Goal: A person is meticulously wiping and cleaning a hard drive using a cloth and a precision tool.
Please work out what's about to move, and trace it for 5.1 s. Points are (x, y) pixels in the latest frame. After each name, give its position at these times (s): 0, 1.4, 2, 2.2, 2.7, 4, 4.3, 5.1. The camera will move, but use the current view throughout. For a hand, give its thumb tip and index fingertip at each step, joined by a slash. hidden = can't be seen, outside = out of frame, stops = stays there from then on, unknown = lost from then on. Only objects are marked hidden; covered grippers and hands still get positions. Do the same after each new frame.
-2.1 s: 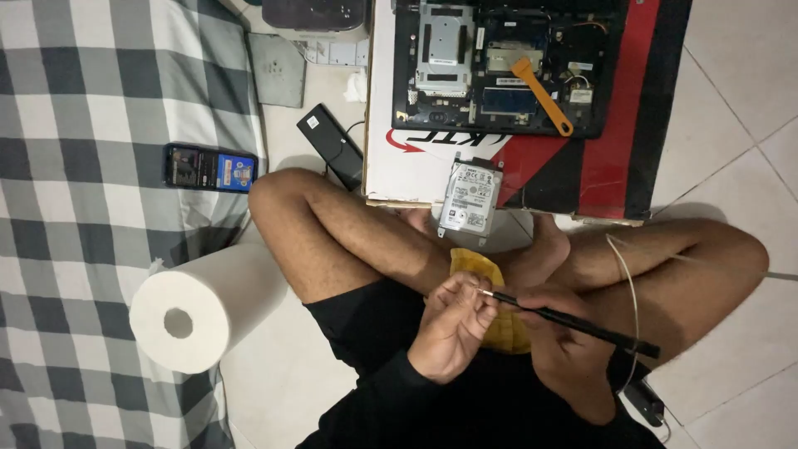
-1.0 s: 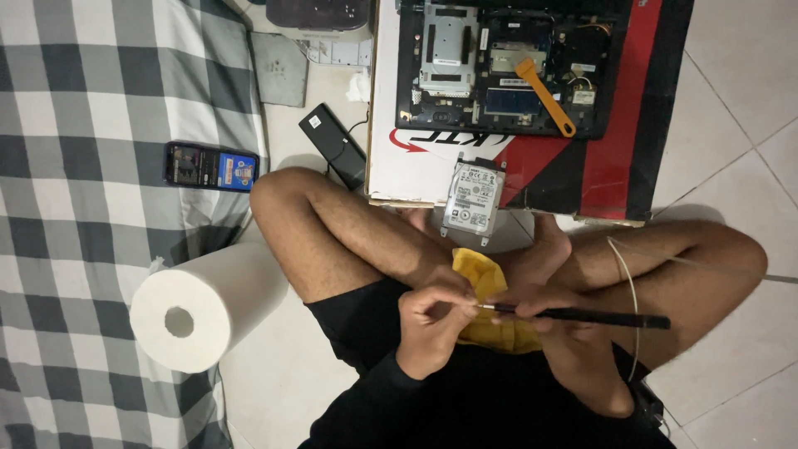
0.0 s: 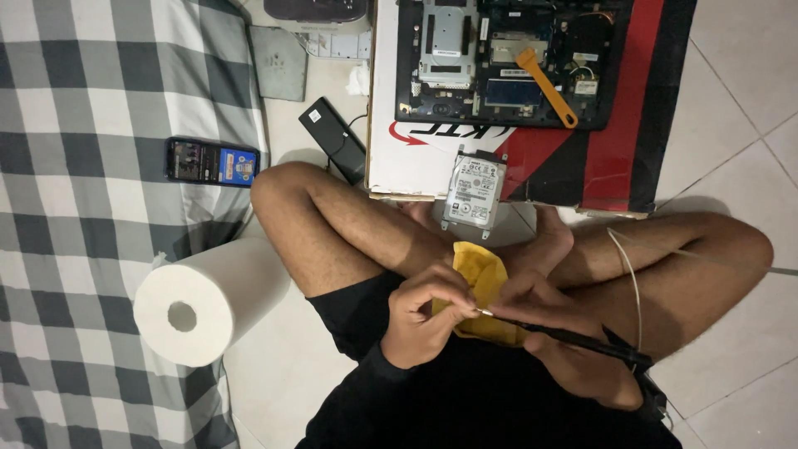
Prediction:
black precision screwdriver: (567, 337) (526, 330) (482, 304) hidden hidden hidden hidden hidden
silver laptop hard drive: (474, 192) (474, 192) (474, 192) (474, 192) (474, 192) (465, 198) (462, 204) (464, 205)
left hand: (481, 311)/(472, 307) (470, 296)/(468, 296) (468, 299)/(461, 289) (469, 299)/(453, 282) (466, 291)/(450, 268) (472, 227)/(452, 193) stops
right hand: (530, 346)/(488, 315) (508, 336)/(484, 295) (514, 345)/(481, 289) (508, 350)/(468, 290) (502, 324)/(467, 292) (490, 200)/(463, 189) (485, 200)/(470, 192) (479, 191)/(475, 187)

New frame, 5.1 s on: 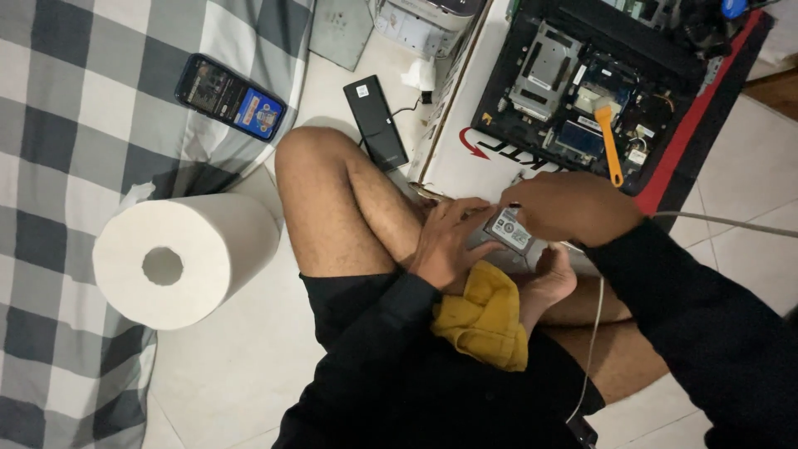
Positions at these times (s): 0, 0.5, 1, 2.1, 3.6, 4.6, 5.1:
black precision screwdriver: hidden (568, 246) hidden hidden (534, 334) (535, 333) (535, 321)
left hand: (501, 243)/(496, 208) (503, 243)/(498, 207) (503, 243)/(498, 206) (505, 260)/(513, 239) (491, 311)/(493, 308) (485, 299)/(487, 300) (474, 273)/(479, 278)
right hand: (521, 212)/(510, 206) (525, 210)/(507, 209) (525, 204)/(504, 199) (543, 286)/(510, 258) (524, 339)/(518, 315) (538, 347)/(545, 335) (528, 327)/(538, 315)

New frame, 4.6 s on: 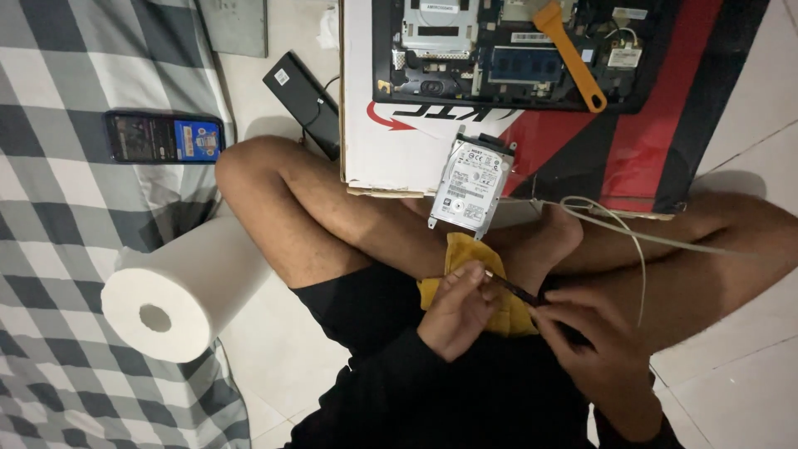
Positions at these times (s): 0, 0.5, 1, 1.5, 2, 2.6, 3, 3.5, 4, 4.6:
black precision screwdriver: (536, 303) (527, 296) (510, 273) (501, 279) (488, 272) (488, 260) (493, 248) (492, 251) (519, 292) (536, 319)
left hand: (476, 273)/(478, 273) (454, 249)/(462, 253) (449, 225)/(458, 221) (452, 248)/(460, 242) (450, 244)/(458, 248) (453, 244)/(461, 239) (447, 251)/(456, 227) (449, 237)/(461, 236) (464, 269)/(477, 259) (495, 306)/(503, 301)
right hand: (541, 320)/(545, 307) (518, 305)/(521, 295) (497, 282)/(496, 272) (486, 286)/(477, 256) (474, 283)/(457, 234) (472, 258)/(446, 222) (487, 251)/(460, 213) (486, 250)/(451, 214) (509, 306)/(494, 260) (566, 360)/(522, 306)

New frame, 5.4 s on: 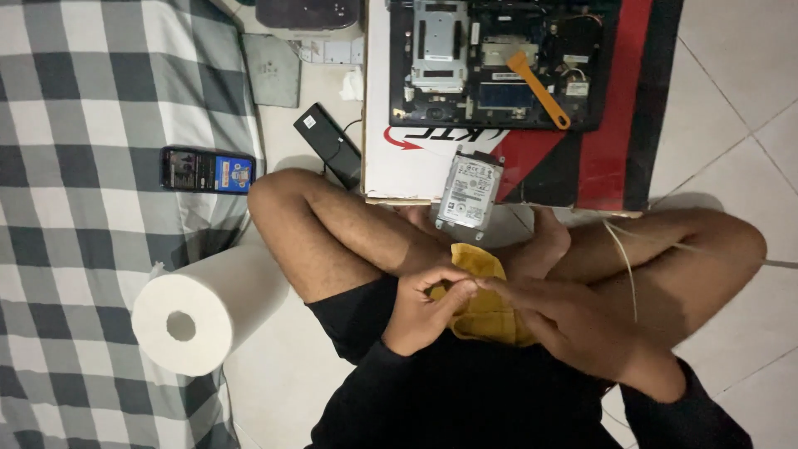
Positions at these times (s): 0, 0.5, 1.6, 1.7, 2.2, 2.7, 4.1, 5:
black precision screwdriver: hidden hidden hidden hidden hidden hidden (507, 279) (542, 286)
left hand: (472, 289)/(474, 284) (452, 230)/(427, 209) (454, 220)/(451, 223) (459, 220)/(452, 222) (456, 220)/(449, 224) (432, 221)/(447, 218) (455, 266)/(449, 264) (500, 301)/(497, 293)
right hand: (526, 315)/(481, 279) (463, 238)/(435, 215) (447, 223)/(470, 228) (444, 223)/(468, 224) (454, 214)/(457, 217) (467, 214)/(444, 214) (501, 284)/(488, 245) (504, 301)/(492, 296)

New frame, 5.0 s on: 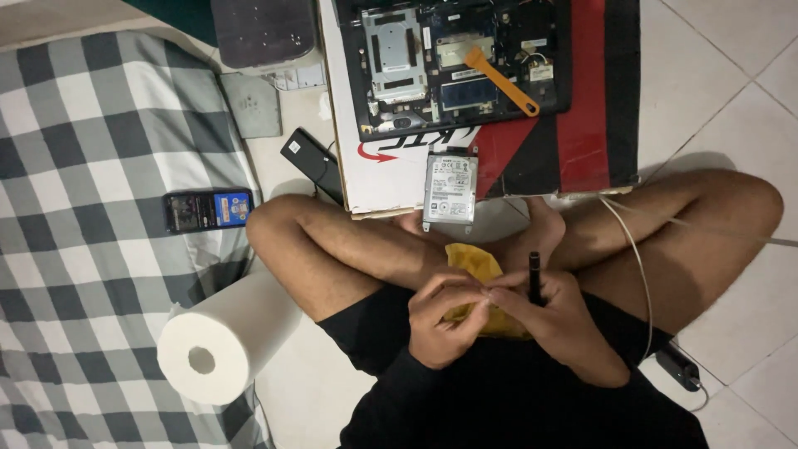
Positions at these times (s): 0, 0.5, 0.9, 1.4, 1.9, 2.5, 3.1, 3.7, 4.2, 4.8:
black precision screwdriver: (535, 279) (540, 261) (539, 247) (537, 243) (549, 203) (577, 218) (570, 221) (504, 154) (495, 160) (499, 161)
left hand: (489, 300)/(484, 293) (496, 275)/(492, 267) (490, 256)/(492, 242) (485, 239)/(484, 227) (472, 226)/(466, 214) (478, 232)/(474, 220) (476, 230)/(472, 218) (464, 195)/(462, 179) (473, 194)/(474, 189) (471, 196)/(469, 193)
right hand: (497, 299)/(487, 295) (502, 279)/(498, 278) (504, 263)/(501, 264) (499, 252)/(500, 254) (551, 220)/(523, 201) (576, 206)/(572, 202) (534, 213)/(519, 201) (487, 166)/(465, 167) (484, 169)/(471, 172) (484, 171)/(471, 175)

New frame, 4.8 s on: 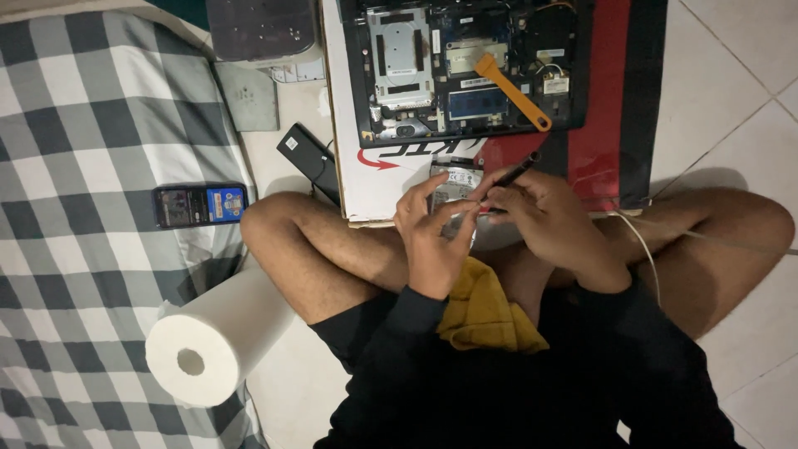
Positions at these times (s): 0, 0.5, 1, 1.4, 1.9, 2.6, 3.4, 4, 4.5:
black precision screwdriver: (510, 176) (501, 184) (489, 194) (498, 191) (513, 186) (504, 180) (523, 216) (515, 213) (486, 237)
silver laptop hard drive: (454, 201) (452, 201) (449, 203) (448, 202) (448, 201) (442, 200) (433, 201) (433, 201) (438, 197)
left hand: (478, 208)/(476, 207) (477, 221)/(476, 212) (481, 238)/(471, 212) (482, 233)/(475, 208) (483, 235)/(473, 210) (477, 225)/(459, 202) (472, 246)/(472, 239) (454, 220)/(452, 218) (463, 207)/(462, 204)
right hand: (494, 187)/(479, 190) (485, 192)/(471, 194) (488, 204)/(469, 206) (491, 199)/(471, 201) (499, 192)/(480, 197) (500, 183)/(496, 172) (497, 225)/(487, 230) (487, 210)/(483, 211) (462, 245)/(470, 217)

